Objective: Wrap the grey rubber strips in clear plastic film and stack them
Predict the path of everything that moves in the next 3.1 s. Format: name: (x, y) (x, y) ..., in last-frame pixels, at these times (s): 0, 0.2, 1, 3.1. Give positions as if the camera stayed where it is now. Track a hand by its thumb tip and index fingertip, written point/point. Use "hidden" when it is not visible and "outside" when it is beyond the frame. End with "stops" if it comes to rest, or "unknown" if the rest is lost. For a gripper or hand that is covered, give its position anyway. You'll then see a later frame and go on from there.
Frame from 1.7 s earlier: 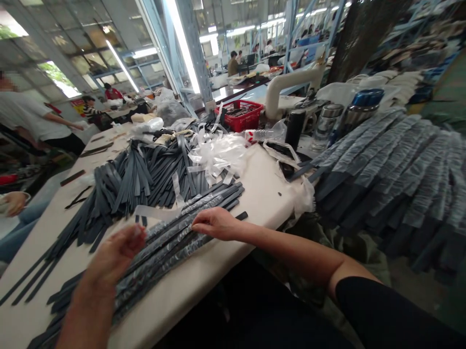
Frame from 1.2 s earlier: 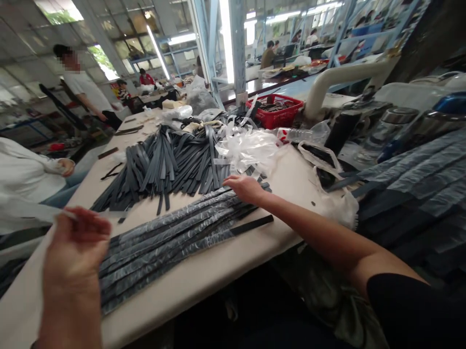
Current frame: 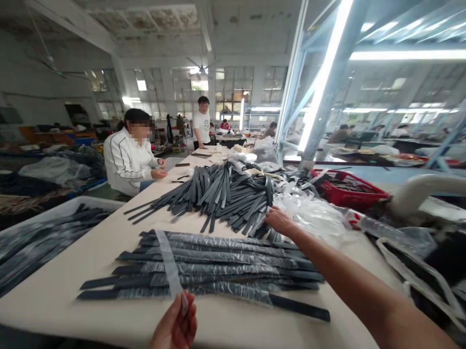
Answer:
clear plastic sleeve: (167, 260) (168, 258) (161, 255) (180, 258)
grey rubber strip: (259, 223) (255, 226) (244, 270) outside
left hand: (185, 300)/(180, 289) (184, 299)/(177, 291) (183, 280)/(185, 281) (219, 320)/(228, 321)
right hand: (265, 226)/(265, 222) (261, 230)/(262, 226) (211, 308)/(222, 323) outside

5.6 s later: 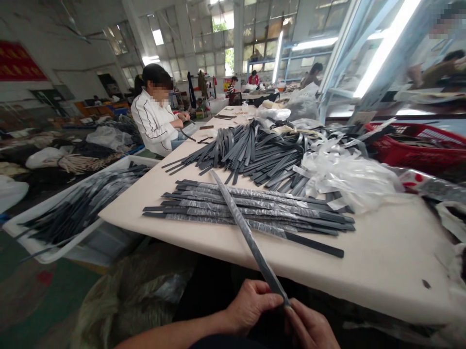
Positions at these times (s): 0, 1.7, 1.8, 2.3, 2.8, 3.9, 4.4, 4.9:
clear plastic sleeve: (244, 228) (257, 334) outside (267, 276) (264, 292) (253, 191) (253, 191) (271, 196)
grey rubber strip: (269, 274) (257, 334) outside (270, 263) (267, 286) (253, 191) (253, 191) (271, 196)
left hand: (284, 295)/(286, 300) (247, 234)/(252, 230) (259, 261)/(266, 261) (271, 258)/(279, 248) unknown

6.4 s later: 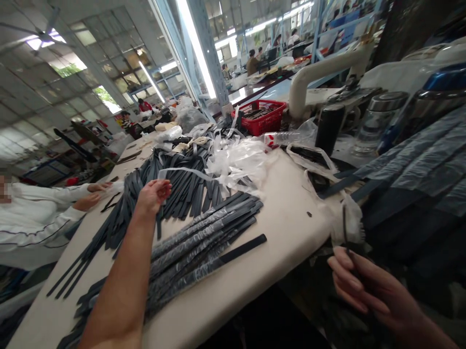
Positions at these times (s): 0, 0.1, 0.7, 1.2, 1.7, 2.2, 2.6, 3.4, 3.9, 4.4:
clear plastic sleeve: (191, 172) (183, 190) (187, 255) (177, 263) (186, 251) (185, 248) (176, 263) (185, 279) (189, 289) (192, 288)
grey rubber strip: (352, 264) (320, 277) (210, 287) (234, 271) (260, 318) (246, 311) (257, 321) (260, 326) (262, 323) (262, 320)
left hand: (169, 183)/(168, 187) (151, 206)/(149, 209) (208, 346)/(215, 334) (198, 315)/(203, 316) (208, 290)/(212, 289) (228, 307)/(230, 300) (225, 318)/(231, 307) (243, 344)/(251, 327) outside/(257, 331) (250, 346)/(257, 330)
right hand: (346, 252)/(342, 273) (312, 259)/(306, 275) (192, 304)/(188, 311) (222, 297)/(220, 303) (265, 342)/outside (248, 333)/(249, 343) (264, 342)/outside outside outside outside

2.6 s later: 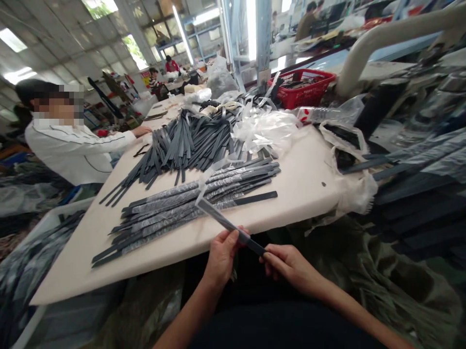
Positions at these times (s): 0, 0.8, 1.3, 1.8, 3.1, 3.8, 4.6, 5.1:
clear plastic sleeve: (203, 192) (205, 209) (206, 217) (208, 217) (220, 242) (238, 300) (248, 283) (195, 235)
grey rubber strip: (255, 247) (254, 255) (255, 255) (255, 253) (256, 264) (238, 300) (249, 274) (210, 230)
left hand: (236, 231)/(240, 229) (245, 250)/(251, 247) (249, 255)/(255, 251) (249, 253)/(255, 250) (194, 215)/(207, 210) (228, 245)/(237, 245) (258, 259)/(263, 264) (131, 212)/(138, 211)
right hand: (261, 253)/(262, 265) (269, 269)/(273, 281) (280, 272)/(283, 281) (279, 271)/(282, 281) (287, 273)/(271, 275) (264, 193)/(251, 198) (255, 202)/(245, 208) (282, 167)/(282, 168)

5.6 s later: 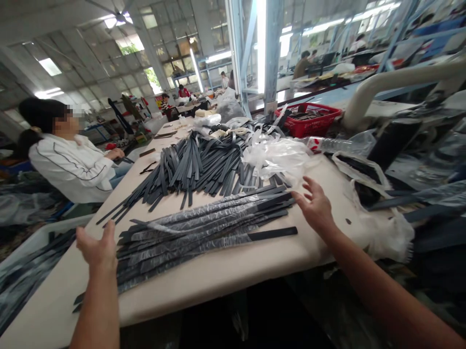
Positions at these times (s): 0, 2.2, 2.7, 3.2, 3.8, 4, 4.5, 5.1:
grey rubber strip: hidden hidden outside (424, 281) (264, 279) (254, 275) (239, 274) (246, 261)
clear plastic sleeve: hidden hidden (255, 174) (166, 141) (184, 230) (188, 230) (188, 231) (195, 232)
left hand: (117, 220)/(92, 220) (243, 296)/(248, 292) (251, 190)/(252, 191) (136, 160)/(146, 156) (209, 248)/(210, 240) (213, 248)/(215, 247) (207, 250)/(211, 244) (225, 254)/(229, 254)

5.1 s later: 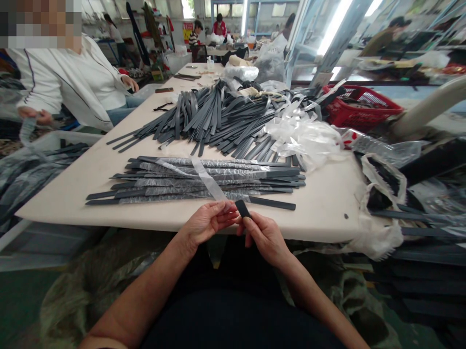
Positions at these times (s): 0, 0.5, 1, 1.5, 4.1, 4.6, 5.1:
grey rubber strip: (245, 213) (237, 212) (234, 211) (242, 217) (254, 243) (255, 238) (241, 282)
clear plastic sleeve: (205, 176) (205, 173) (205, 175) (183, 171) (223, 204) (222, 196) (219, 245)
left hand: (226, 203)/(230, 204) (224, 195)/(224, 198) (226, 198)/(227, 200) (205, 185)/(206, 188) (267, 255)/(268, 254) (267, 259)/(273, 255) (193, 174)/(197, 170)
right hand: (243, 218)/(237, 227) (236, 218)/(233, 227) (234, 218)/(232, 225) (263, 226)/(252, 212) unknown

